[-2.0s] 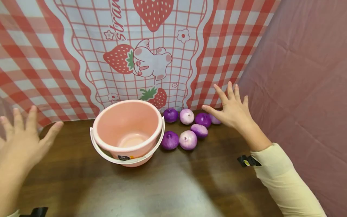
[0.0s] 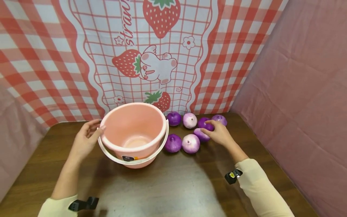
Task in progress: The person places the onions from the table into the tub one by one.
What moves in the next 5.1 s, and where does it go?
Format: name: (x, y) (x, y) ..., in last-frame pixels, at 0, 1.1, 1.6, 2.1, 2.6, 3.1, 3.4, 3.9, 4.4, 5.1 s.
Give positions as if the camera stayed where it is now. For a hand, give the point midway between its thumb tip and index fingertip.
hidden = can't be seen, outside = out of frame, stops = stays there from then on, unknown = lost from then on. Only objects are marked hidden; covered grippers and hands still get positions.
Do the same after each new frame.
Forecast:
purple and white onion: (201, 134) (201, 134) (201, 133) (203, 130) (202, 124) (199, 118) (197, 116) (195, 111) (188, 107) (178, 105)
right hand: (206, 126) (203, 131) (202, 130) (205, 126) (205, 120) (202, 114) (201, 111) (198, 106) (192, 103) (183, 101)

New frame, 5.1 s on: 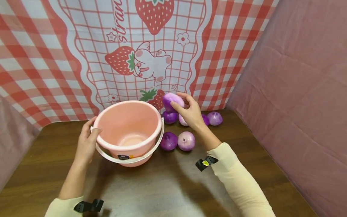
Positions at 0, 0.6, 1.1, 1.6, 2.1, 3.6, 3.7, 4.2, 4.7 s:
purple and white onion: (173, 102) (162, 104) (156, 104) (150, 104) (143, 108) (129, 117) (129, 118) (128, 122) (129, 145)
right hand: (178, 98) (167, 99) (160, 99) (154, 100) (146, 103) (128, 113) (127, 115) stops

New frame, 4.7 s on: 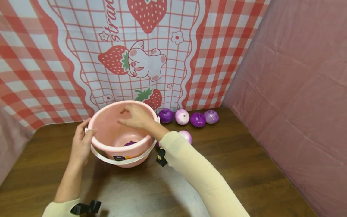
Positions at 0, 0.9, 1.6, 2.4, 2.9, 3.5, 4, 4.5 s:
right hand: (123, 117) (133, 105) (160, 99) (192, 99) (208, 103) (217, 110) (217, 112) (217, 114)

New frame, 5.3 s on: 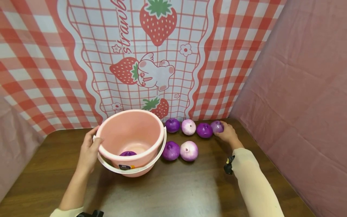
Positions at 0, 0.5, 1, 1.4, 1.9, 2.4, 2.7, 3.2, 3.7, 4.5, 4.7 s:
light purple onion: (217, 127) (217, 127) (218, 128) (219, 128) (218, 129) (219, 130) (221, 130) (223, 127) (223, 125) (223, 122) (222, 122)
right hand: (221, 127) (221, 126) (222, 127) (222, 128) (223, 127) (223, 129) (225, 128) (227, 126) (227, 123) (226, 121) (225, 120)

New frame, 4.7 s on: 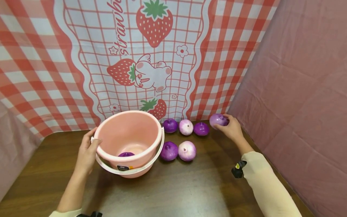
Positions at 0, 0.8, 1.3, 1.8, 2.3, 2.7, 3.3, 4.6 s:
light purple onion: (219, 121) (213, 119) (209, 117) (206, 115) (205, 113) (202, 112) (199, 110) (190, 106)
right hand: (222, 120) (217, 118) (212, 116) (210, 114) (208, 112) (206, 111) (203, 109) (193, 105)

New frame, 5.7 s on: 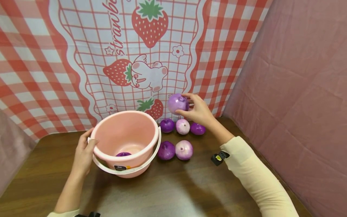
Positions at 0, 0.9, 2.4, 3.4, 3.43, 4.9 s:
light purple onion: (178, 104) (170, 106) (158, 110) (147, 113) (146, 113) (134, 121)
right hand: (182, 103) (174, 105) (162, 109) (152, 112) (151, 113) (137, 121)

